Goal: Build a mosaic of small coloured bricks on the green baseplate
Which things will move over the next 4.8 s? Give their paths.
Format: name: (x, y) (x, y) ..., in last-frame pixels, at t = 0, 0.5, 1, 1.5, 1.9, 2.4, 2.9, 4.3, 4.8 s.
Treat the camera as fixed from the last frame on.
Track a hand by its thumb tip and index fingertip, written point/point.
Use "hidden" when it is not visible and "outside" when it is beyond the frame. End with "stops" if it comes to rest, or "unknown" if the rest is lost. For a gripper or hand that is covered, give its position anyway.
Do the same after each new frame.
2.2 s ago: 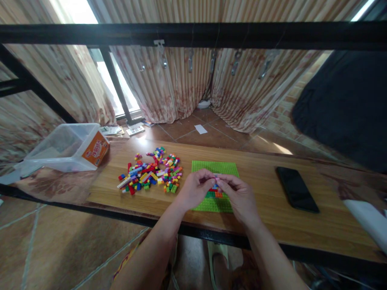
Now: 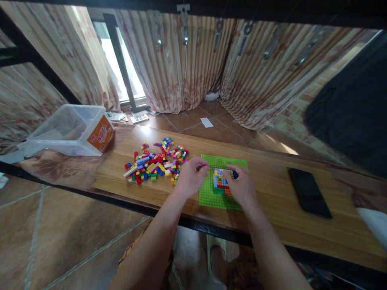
left hand: (209, 169)/(209, 168) (214, 173)/(218, 174) (219, 174)/(223, 174) (218, 174)/(222, 174) (216, 174)/(221, 174) (216, 175)/(221, 174) (187, 162)/(187, 161) (222, 164)/(219, 163) (225, 167)/(224, 162)

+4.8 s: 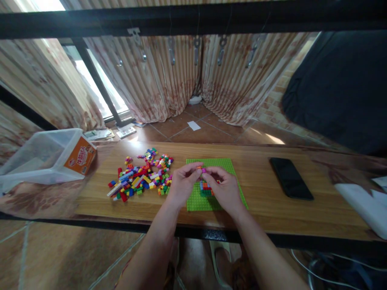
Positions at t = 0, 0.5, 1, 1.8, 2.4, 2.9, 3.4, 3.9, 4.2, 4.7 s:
small magenta brick: (204, 171) (208, 172) (221, 172) (207, 176) (208, 182) (210, 181) hidden hidden hidden hidden
small orange brick: (200, 168) (203, 170) hidden hidden hidden hidden hidden (208, 181) stops
left hand: (204, 171)/(204, 166) (209, 173)/(209, 168) (196, 171)/(196, 169) (201, 179)/(202, 179) (209, 181)/(211, 183) (210, 180)/(211, 183) (204, 179)/(207, 177) (212, 182)/(211, 175) stops
right hand: (204, 175)/(203, 173) (208, 174)/(207, 175) (219, 171)/(219, 169) (210, 179)/(208, 179) (210, 181)/(211, 183) (212, 177)/(219, 169) (211, 177)/(215, 169) (214, 179)/(206, 179) (211, 184)/(207, 181) (210, 185)/(209, 184)

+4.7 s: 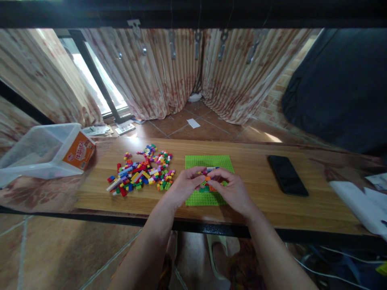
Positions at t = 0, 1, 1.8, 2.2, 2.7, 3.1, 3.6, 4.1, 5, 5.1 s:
small lime green brick: (203, 178) hidden hidden (198, 169) (200, 173) (201, 175) hidden hidden hidden hidden
left hand: (210, 178)/(210, 171) (196, 169)/(197, 163) (197, 170)/(197, 165) (200, 169)/(198, 167) (203, 176)/(204, 169) (201, 177)/(206, 173) (208, 177)/(211, 176) (204, 175)/(208, 169) stops
right hand: (208, 181)/(207, 180) (212, 182)/(211, 182) (211, 182)/(212, 180) (211, 181)/(212, 180) (220, 170)/(218, 172) (220, 170)/(217, 172) (220, 171)/(216, 172) (221, 171)/(218, 172) (209, 172)/(212, 169) (210, 171)/(213, 168)

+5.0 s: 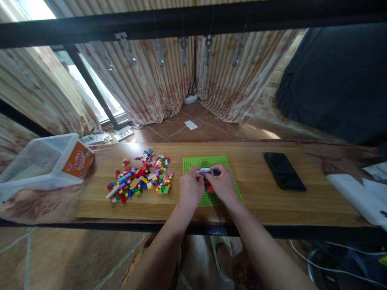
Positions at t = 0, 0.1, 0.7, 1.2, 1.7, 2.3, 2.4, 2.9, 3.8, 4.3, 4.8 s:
long red brick: hidden hidden hidden hidden hidden hidden hidden (189, 182) (196, 184) (193, 187) (185, 183)
small magenta brick: hidden hidden hidden hidden hidden hidden hidden (186, 174) (199, 177) (197, 179) (213, 169)
left hand: (200, 176)/(202, 170) (200, 177)/(202, 169) (183, 169)/(186, 164) (132, 170)/(135, 166) (134, 180)/(140, 169) (136, 178)/(142, 174) (136, 176)/(140, 173) (189, 179)/(188, 174) (198, 174)/(199, 174) (198, 176)/(196, 176) (187, 172)/(186, 175)
right hand: (207, 173)/(210, 170) (208, 172)/(211, 169) (216, 169)/(217, 166) (215, 171)/(217, 167) (216, 170)/(219, 166) (215, 171)/(218, 167) (215, 171)/(218, 167) (219, 167)/(219, 164) (202, 179)/(199, 177) (199, 182)/(196, 184) (216, 172)/(212, 172)

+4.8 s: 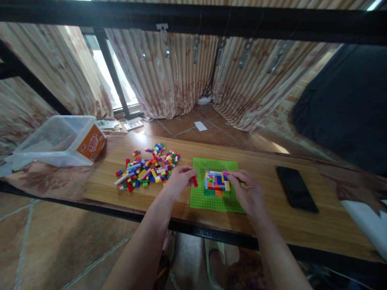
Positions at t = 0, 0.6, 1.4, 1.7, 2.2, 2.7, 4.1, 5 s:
long red brick: (195, 182) (200, 190) hidden hidden hidden (197, 180) hidden hidden
small magenta brick: (225, 173) (211, 176) (210, 178) (210, 179) (210, 177) hidden hidden hidden
left hand: (199, 171)/(197, 175) (206, 178)/(203, 186) (207, 176)/(206, 184) (207, 176)/(207, 184) (207, 175)/(205, 183) (201, 173)/(205, 170) (201, 179)/(209, 178) (201, 180)/(211, 182)
right hand: (228, 177)/(223, 176) (212, 179)/(210, 179) (213, 175)/(215, 175) (213, 175)/(214, 175) (213, 175)/(214, 175) (209, 175)/(206, 173) (209, 175)/(206, 175) (209, 176)/(205, 176)

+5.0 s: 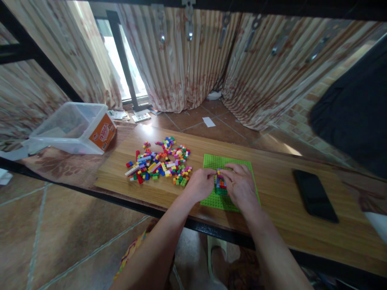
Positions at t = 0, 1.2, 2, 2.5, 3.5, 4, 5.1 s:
long red brick: hidden hidden (227, 177) (211, 199) (214, 181) (214, 176) (195, 176)
left hand: (213, 177)/(222, 180) (210, 167)/(212, 171) (222, 174)/(220, 172) (216, 187)/(215, 183) (212, 184)/(212, 185) (215, 180)/(216, 181) (173, 165)/(181, 162)
right hand: (221, 173)/(216, 174) (230, 184)/(218, 176) (250, 173)/(243, 169) (245, 175)/(238, 173) (247, 176)/(239, 173) (245, 176)/(237, 174) (239, 176)/(233, 174)

